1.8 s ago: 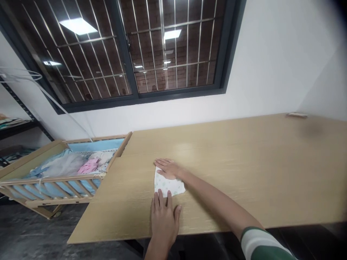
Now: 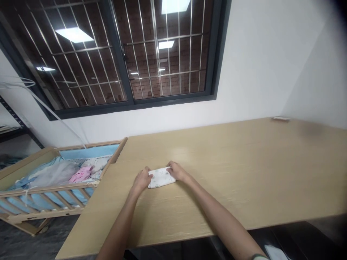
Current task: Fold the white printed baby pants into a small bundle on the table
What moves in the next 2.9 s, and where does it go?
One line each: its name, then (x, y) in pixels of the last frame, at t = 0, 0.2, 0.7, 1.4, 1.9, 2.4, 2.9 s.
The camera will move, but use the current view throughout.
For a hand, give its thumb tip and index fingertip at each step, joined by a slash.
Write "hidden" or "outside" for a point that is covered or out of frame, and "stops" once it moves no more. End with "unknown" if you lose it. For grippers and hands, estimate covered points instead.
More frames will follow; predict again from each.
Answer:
white printed baby pants: (162, 177) (162, 175) (159, 175) (161, 175) (162, 168) (164, 184) (163, 178)
left hand: (151, 174)/(150, 171) (151, 171)/(150, 167) (166, 177)/(160, 167) (165, 182)/(161, 170) (153, 174)/(156, 171) (158, 188)/(154, 185) (176, 204)/(169, 194)
right hand: (169, 168)/(167, 166) (169, 166)/(167, 161) (161, 175)/(158, 167) (166, 179)/(164, 166) (169, 169)/(166, 163) (162, 171)/(164, 165) (155, 197)/(145, 189)

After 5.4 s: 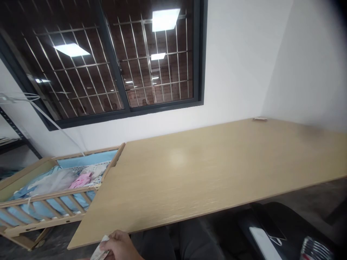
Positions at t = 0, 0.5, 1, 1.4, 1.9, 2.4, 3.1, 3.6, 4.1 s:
white printed baby pants: (101, 250) (106, 243) (147, 194) (158, 191) (160, 186) (157, 182) (157, 182) (156, 183) (152, 180)
right hand: (95, 240)/(99, 245) (124, 232)/(127, 222) (170, 164)/(161, 160) (170, 157)/(168, 157) (170, 158)/(168, 157) (169, 157)/(169, 156) (167, 154)/(167, 152) (169, 155)/(169, 154) (158, 151)/(159, 148)

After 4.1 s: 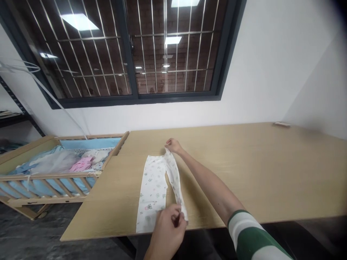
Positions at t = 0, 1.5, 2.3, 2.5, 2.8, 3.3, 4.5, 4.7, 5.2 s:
white printed baby pants: (160, 185) (156, 183) (156, 183) (156, 183) (163, 189) (167, 187) (164, 181) stops
left hand: (183, 215)/(184, 214) (170, 239)/(161, 218) (169, 224)/(167, 210) (159, 223)/(161, 215) (153, 235)/(163, 228) (154, 186)/(156, 182) (173, 204)/(167, 191) (172, 204)/(168, 191) (154, 195)/(156, 193)
right hand: (166, 146)/(167, 144) (143, 180)/(140, 171) (157, 165)/(153, 158) (162, 189)/(159, 188) (178, 234)/(166, 225) (174, 182)/(170, 175) (156, 181)/(149, 174) (157, 172)/(151, 165) (170, 196)/(167, 183)

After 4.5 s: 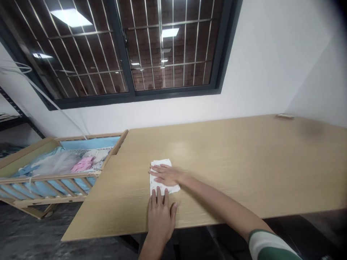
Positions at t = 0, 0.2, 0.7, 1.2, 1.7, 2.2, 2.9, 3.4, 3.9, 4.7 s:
white printed baby pants: (163, 179) (163, 179) (162, 178) (162, 167) (161, 166) (161, 166) (162, 164) (165, 169) stops
left hand: (173, 202)/(167, 189) (172, 202)/(167, 189) (154, 194)/(156, 192) (151, 162)/(152, 164) (155, 160)/(153, 155) (161, 167)/(156, 159) (157, 170)/(158, 163) (160, 171)/(158, 162) (170, 177)/(170, 175) (161, 169)/(164, 170)
right hand: (155, 180)/(149, 173) (156, 170)/(150, 163) (170, 194)/(167, 181) (170, 160)/(168, 160) (166, 158)/(165, 151) (162, 167)/(160, 158) (171, 168)/(165, 158) (167, 156)/(172, 149) (163, 162)/(158, 158) (167, 157)/(164, 150)

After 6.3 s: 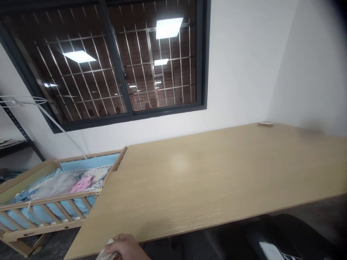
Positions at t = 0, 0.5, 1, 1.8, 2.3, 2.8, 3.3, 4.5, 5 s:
white printed baby pants: (107, 252) (118, 239) (147, 217) (163, 195) (163, 191) (162, 191) (154, 191) stops
right hand: (103, 247)/(106, 253) (124, 251)/(126, 237) (175, 184)/(169, 183) (174, 164)/(171, 163) (173, 162)/(172, 160) (174, 161)/(173, 161) (161, 157)/(162, 154) (144, 211)/(136, 202) (150, 171)/(147, 167)

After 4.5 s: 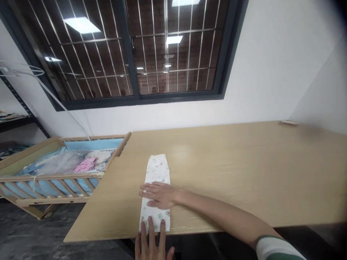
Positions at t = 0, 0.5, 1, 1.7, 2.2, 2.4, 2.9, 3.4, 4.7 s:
white printed baby pants: (157, 188) (157, 188) (157, 188) (169, 197) (165, 176) stops
right hand: (148, 205)/(139, 194) (155, 162)/(152, 157) (161, 182)/(154, 173) (189, 237)/(178, 236) (170, 159)/(166, 159) (170, 159)/(165, 158) (153, 190)/(145, 181) (157, 174)/(153, 166) (177, 186)/(172, 186)

